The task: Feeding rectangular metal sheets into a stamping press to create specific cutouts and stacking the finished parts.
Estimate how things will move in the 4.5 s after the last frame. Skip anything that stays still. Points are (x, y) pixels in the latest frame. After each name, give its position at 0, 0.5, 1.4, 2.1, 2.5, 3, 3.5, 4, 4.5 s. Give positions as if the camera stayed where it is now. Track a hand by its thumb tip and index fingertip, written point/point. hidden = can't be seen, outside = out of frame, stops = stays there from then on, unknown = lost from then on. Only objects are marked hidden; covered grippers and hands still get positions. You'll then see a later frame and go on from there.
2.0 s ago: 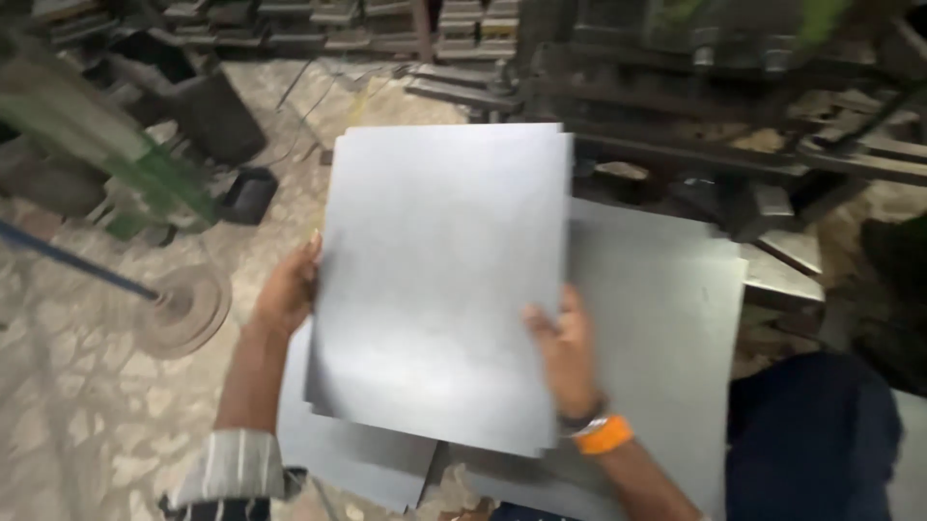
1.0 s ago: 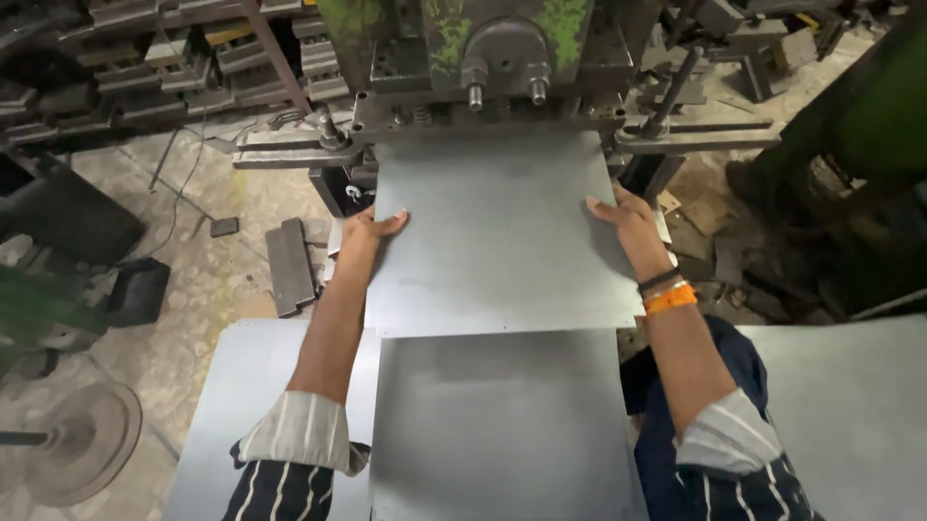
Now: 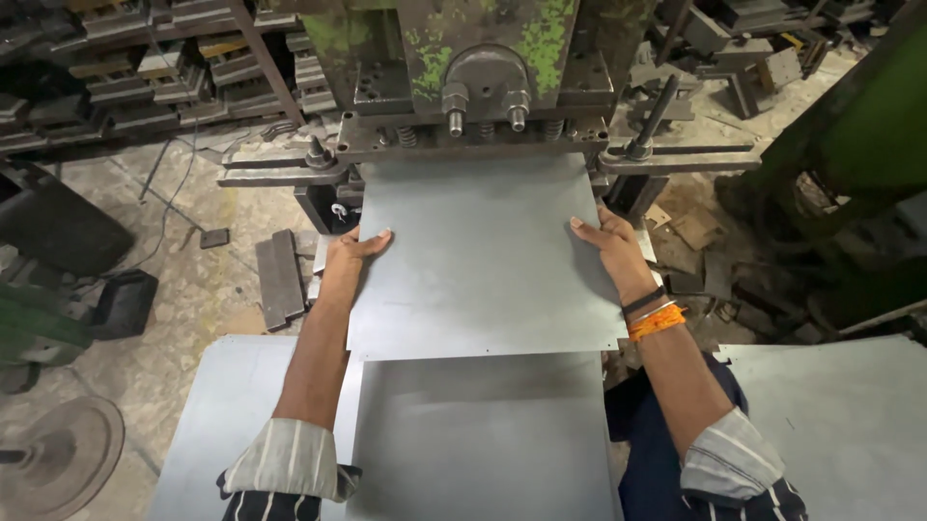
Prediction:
notched grey metal sheet: (482, 249) (481, 252) (490, 402) (481, 392) (485, 401) (689, 467) (881, 500) (849, 482) (850, 479)
stack of punched metal sheets: (481, 431) (481, 431) (481, 431) (488, 443) (500, 451) outside outside (894, 499) (895, 496)
left hand: (392, 233)/(381, 223) (390, 234)/(381, 224) (389, 418)/(360, 378) (389, 396)/(370, 380) (375, 410)/(355, 402) (573, 451)/(560, 420) (770, 462)/(706, 417) (772, 418)/(709, 411) (787, 433)/(722, 419)
right hand: (564, 224)/(571, 219) (565, 220)/(570, 216) (580, 403)/(601, 357) (569, 388)/(578, 367) (576, 384)/(584, 372) (920, 467)/(879, 466) outside outside outside

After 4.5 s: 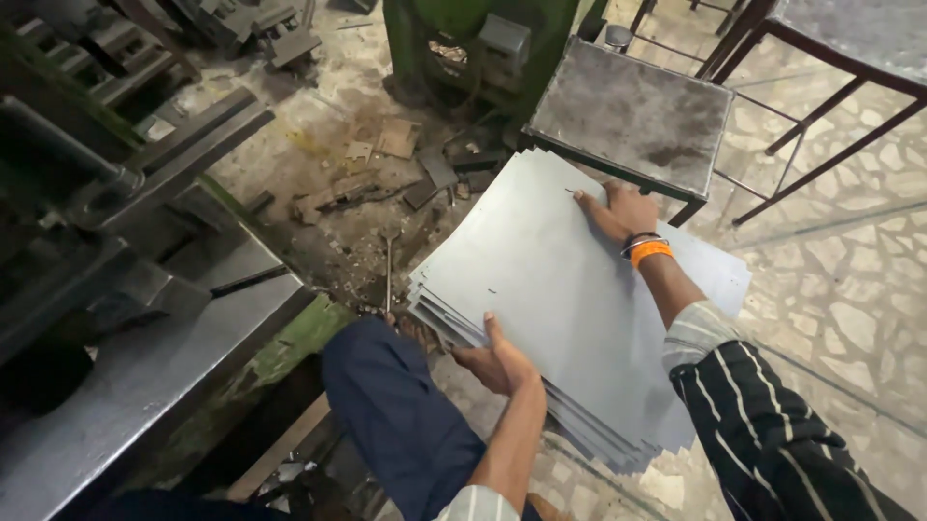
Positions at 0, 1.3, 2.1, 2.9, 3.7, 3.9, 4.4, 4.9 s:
notched grey metal sheet: (553, 287) (496, 300) stops
notched grey metal sheet: outside outside outside outside (118, 480) (116, 470) (123, 461) (126, 455)
left hand: (486, 314)/(459, 338) outside outside outside outside outside outside outside
right hand: (580, 195)/(603, 195) outside outside outside (190, 349)/(188, 319) (158, 362)/(155, 334) (164, 351)/(158, 328) (174, 372)/(176, 351)

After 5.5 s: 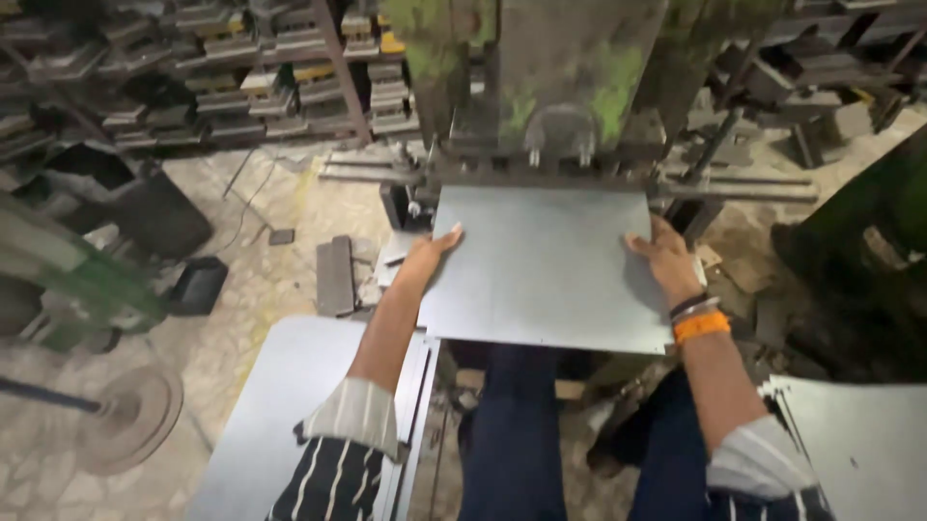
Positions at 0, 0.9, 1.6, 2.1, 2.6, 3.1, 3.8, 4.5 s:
notched grey metal sheet: (547, 258) (523, 395) (512, 456) stops
notched grey metal sheet: (297, 412) (297, 412) (303, 486) (311, 418) (517, 311) (529, 287) (527, 265) (522, 262)
left hand: (461, 234)/(448, 240) (440, 393)/(434, 381) (204, 441)/(160, 474) (203, 366)/(212, 389) (434, 321)/(426, 289) (425, 290)/(419, 281) (433, 248)/(427, 239) (432, 245)/(427, 241)
right hand: (621, 239)/(630, 217) (608, 400)/(629, 370) (319, 452)/(324, 421) (372, 419)/(390, 398) (617, 300)/(624, 272) (616, 266)/(626, 248) (608, 237)/(614, 226) (605, 234)/(608, 232)

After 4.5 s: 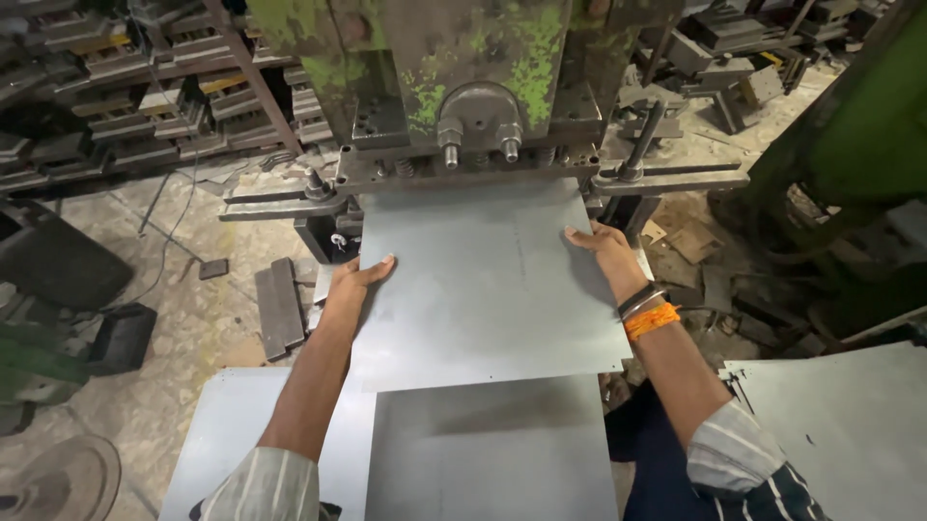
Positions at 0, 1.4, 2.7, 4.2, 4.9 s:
notched grey metal sheet: (481, 278) outside stops
notched grey metal sheet: (246, 446) (246, 446) (400, 425) (503, 285) (500, 346)
left hand: (383, 262)/(378, 258) (304, 413)/(279, 402) (272, 428)/(269, 409) (408, 272)/(393, 250) (410, 364)/(390, 342)
right hand: (565, 232)/(569, 229) (579, 384)/(599, 350) (501, 401)/(521, 357) (579, 231)/(580, 224) (591, 314)/(595, 298)

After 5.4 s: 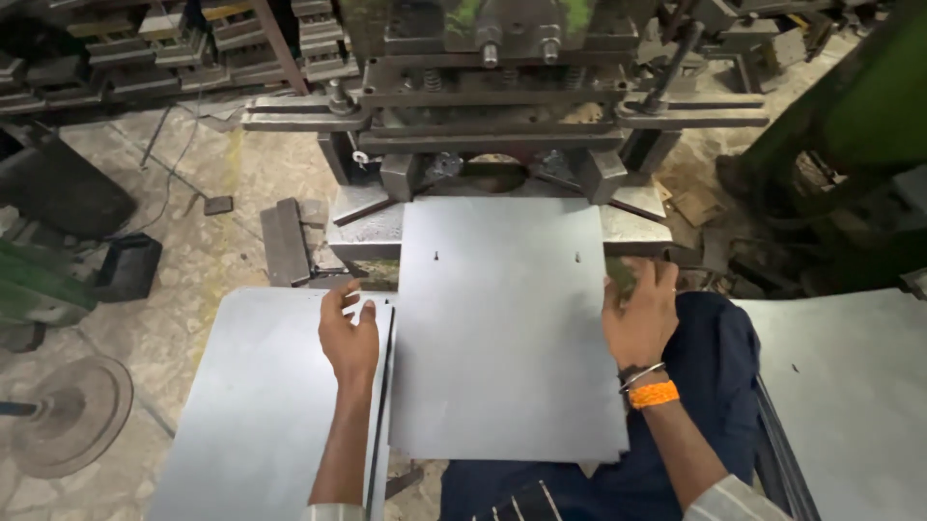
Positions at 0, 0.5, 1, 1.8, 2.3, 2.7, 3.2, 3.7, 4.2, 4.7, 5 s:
notched grey metal sheet: (272, 405) (293, 436) (236, 415) (507, 245) (508, 217) (504, 196) (501, 198) (500, 202) (491, 316) (490, 373) (490, 373)
left hand: (371, 307)/(359, 286) (244, 376)/(196, 375) (100, 375)/(96, 396) (403, 240)/(374, 218) (417, 213)/(401, 190) (414, 183)/(404, 172) (411, 185)/(403, 182) (411, 188)/(400, 182) (407, 327)/(374, 310) (354, 316)/(338, 297) (304, 343)/(293, 333)
right hand: (609, 282)/(626, 264) (314, 399)/(306, 391) (349, 391)/(343, 383) (599, 216)/(599, 227) (593, 191)/(602, 187) (588, 166)/(593, 169) (577, 167)/(584, 168) (579, 167)/(582, 169) (581, 311)/(585, 282) (505, 333)/(514, 295) (332, 375)/(334, 344)

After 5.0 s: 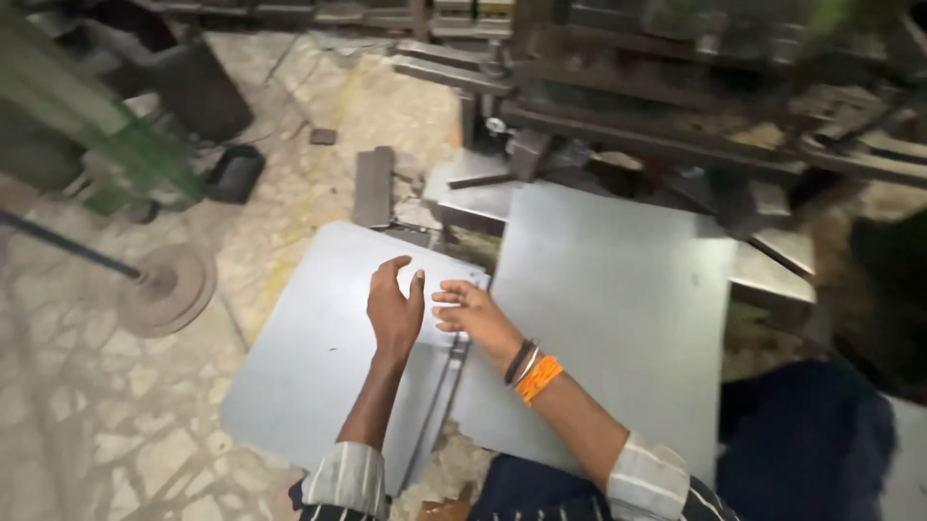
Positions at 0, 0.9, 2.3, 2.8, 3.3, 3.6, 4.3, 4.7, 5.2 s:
notched grey metal sheet: (345, 350) (369, 310) (638, 199) (637, 201) (622, 203) (618, 207) (614, 291) (597, 337) (602, 333)
left hand: (418, 275)/(409, 262) (256, 240)/(263, 261) (541, 165)/(530, 152) (552, 160)/(543, 150) (543, 165)/(534, 156) (538, 163)/(527, 155) (520, 275)/(507, 259) (497, 295)/(457, 245) (516, 291)/(511, 263)
right hand: (441, 311)/(444, 284) (470, 323)/(464, 294) (736, 185)/(745, 180) (737, 182)/(740, 165) (724, 187)/(727, 177) (725, 190)/(728, 178) (715, 309)/(725, 279) (713, 340)/(761, 305) (673, 310)/(719, 285)

